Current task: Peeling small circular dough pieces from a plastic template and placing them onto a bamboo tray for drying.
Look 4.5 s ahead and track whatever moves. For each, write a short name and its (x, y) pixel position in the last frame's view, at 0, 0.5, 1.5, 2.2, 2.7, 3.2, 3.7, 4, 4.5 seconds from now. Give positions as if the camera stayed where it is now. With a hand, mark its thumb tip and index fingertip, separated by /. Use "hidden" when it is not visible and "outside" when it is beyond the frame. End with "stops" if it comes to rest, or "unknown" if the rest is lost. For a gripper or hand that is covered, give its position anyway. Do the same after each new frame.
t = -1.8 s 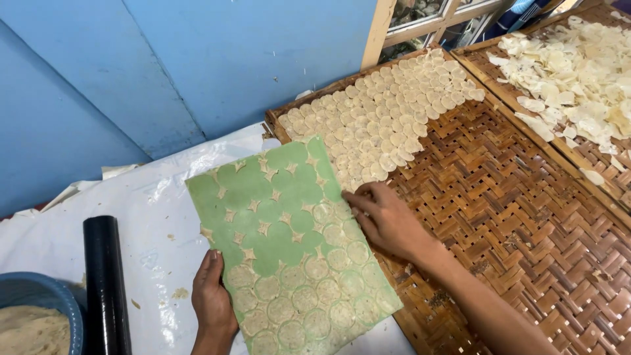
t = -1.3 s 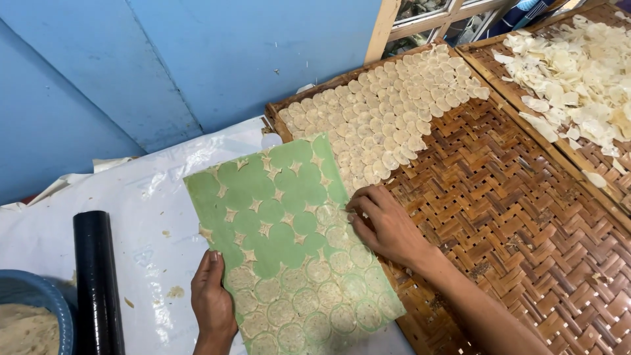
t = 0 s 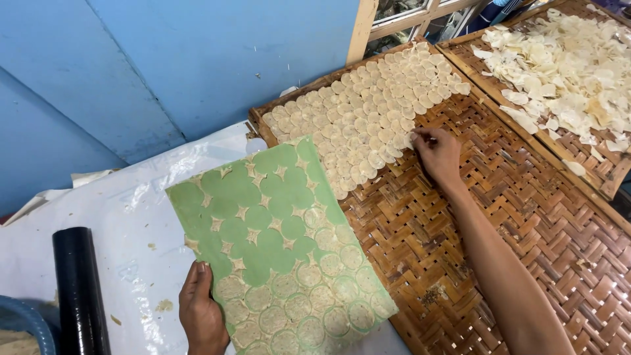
round dough piece: (314, 217) (314, 217) (314, 217) (315, 219) (353, 197) (334, 209) (327, 215) (343, 221) (353, 210)
right hand: (412, 137)/(415, 132) (412, 135)/(416, 131) (322, 224)/(308, 206) (318, 229)/(317, 212) (359, 199)/(356, 192) (344, 208)/(340, 201) (338, 218)/(335, 210) (357, 218)/(348, 218) (359, 212)/(356, 210)

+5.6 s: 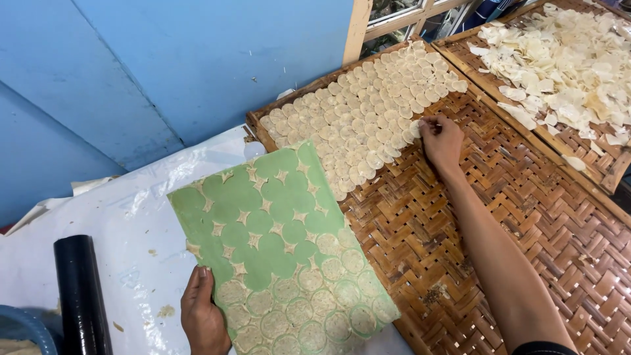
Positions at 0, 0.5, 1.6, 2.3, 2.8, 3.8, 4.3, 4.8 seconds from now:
round dough piece: (416, 128) (419, 116) stops
round dough piece: (328, 244) (328, 244) (328, 244) (329, 247) (375, 193) (423, 129) (416, 127) (416, 127)
right hand: (422, 125)/(423, 123) (421, 112)/(424, 113) (345, 189)/(337, 180) (329, 248)/(331, 246) (387, 196)/(384, 186) (423, 129)/(424, 121) (347, 234)/(336, 227) (354, 247)/(348, 237)

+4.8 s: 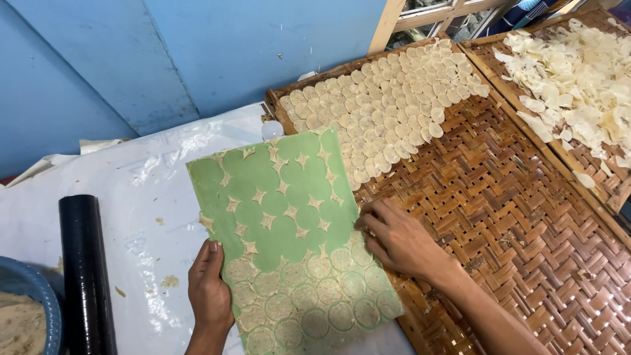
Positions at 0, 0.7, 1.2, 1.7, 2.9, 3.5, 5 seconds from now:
green plastic template sheet: (295, 247) (294, 246) (290, 243) (313, 230) (352, 196) stops
round dough piece: (360, 227) (369, 236) (434, 149) (455, 101) (451, 92) (451, 92) hidden
round dough piece: hidden hidden hidden hidden (410, 211) (410, 211) (459, 103)
left hand: (216, 248)/(230, 249) (215, 248)/(230, 249) (209, 246)/(223, 234) (238, 223)/(248, 214) (288, 185)/(301, 192) (290, 185)/(298, 201) (292, 184)/(304, 191)
right hand: (367, 235)/(362, 224) (375, 239)/(369, 234) (440, 149)/(438, 143) (455, 103)/(457, 99) (457, 106)/(452, 102) (418, 211)/(413, 200) (457, 107)/(458, 105)

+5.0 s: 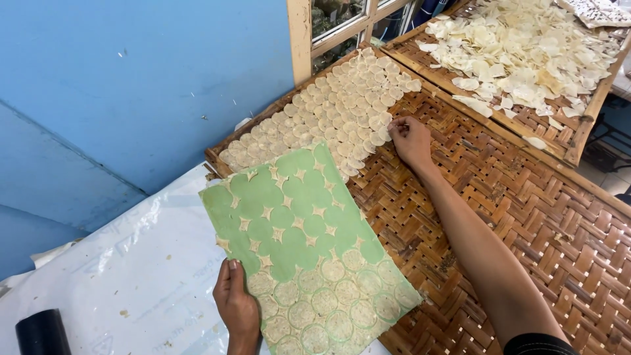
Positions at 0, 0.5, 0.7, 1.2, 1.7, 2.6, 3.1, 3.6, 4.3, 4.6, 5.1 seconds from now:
green plastic template sheet: (305, 254) (303, 254) (301, 253) (296, 255) (296, 260) (298, 252) (299, 253) (301, 256) (299, 256) (295, 254) (276, 251)
round dough piece: (391, 126) (386, 126) (383, 127) (372, 140) (372, 140) hidden hidden hidden hidden hidden hidden
round dough piece: (372, 251) (372, 251) (372, 251) (363, 256) (354, 260) (392, 131) (392, 110) (394, 106) (399, 103) (395, 111) (382, 122)
left hand: (235, 264)/(251, 267) (236, 263)/(247, 273) (234, 260)/(247, 273) (230, 267)/(241, 281) (228, 272)/(239, 284) (230, 267)/(245, 269) (230, 267)/(246, 270) (230, 270)/(245, 263) (228, 269)/(244, 270) (225, 268)/(242, 265) (213, 278)/(229, 283)
right hand: (391, 130)/(393, 128) (387, 129)/(387, 124) (386, 132)/(390, 121) (350, 261)/(339, 248) (349, 265)/(349, 261) (394, 128)/(395, 124) (392, 109)/(393, 106) (394, 109)/(399, 102) (398, 103)/(401, 102) (400, 110)/(399, 107) (326, 255)/(324, 241)

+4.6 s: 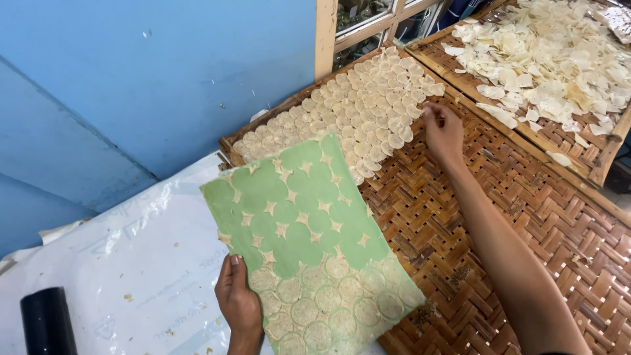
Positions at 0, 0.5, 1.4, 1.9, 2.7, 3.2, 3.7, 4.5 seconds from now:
green plastic template sheet: (308, 250) (289, 246) (292, 254) (293, 253) (296, 257) stops
round dough piece: (420, 110) (409, 122) (409, 122) (409, 122) hidden hidden hidden hidden
left hand: (237, 259)/(254, 258) (225, 268)/(240, 275) (226, 272)/(241, 279) (230, 270)/(245, 266) stops
right hand: (425, 110)/(424, 106) (341, 254)/(339, 239) (352, 226)/(339, 212) (349, 234)/(334, 213) (341, 213)/(340, 207) (334, 231)/(345, 226) (354, 249)/(344, 243) (337, 203)/(342, 197)

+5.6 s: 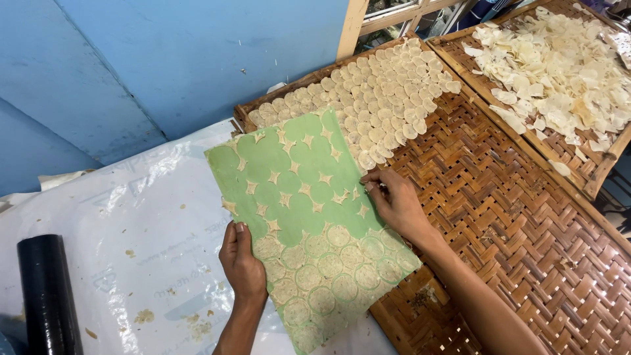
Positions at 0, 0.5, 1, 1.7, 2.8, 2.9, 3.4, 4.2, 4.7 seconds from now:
green plastic template sheet: (308, 223) (308, 223) (308, 221) (308, 220) (307, 218) (308, 216) (308, 211) stops
round dough piece: hidden hidden hidden hidden (363, 203) (379, 186) (433, 118) (445, 89) (442, 91)
left hand: (242, 227)/(257, 227) (243, 226)/(259, 227) (243, 225)/(258, 227) (244, 223)/(256, 231) (242, 223)/(256, 218) (242, 221)/(257, 226) (241, 220)/(254, 224) (242, 223)/(252, 224) (245, 216)/(257, 211)
right hand: (369, 189)/(365, 181) (372, 208)/(365, 195) (369, 241)/(362, 209) (352, 233)/(351, 215) (374, 206)/(370, 197) (387, 188)/(384, 179) (439, 116)/(440, 113) (444, 85)/(446, 87) (447, 94)/(452, 81)

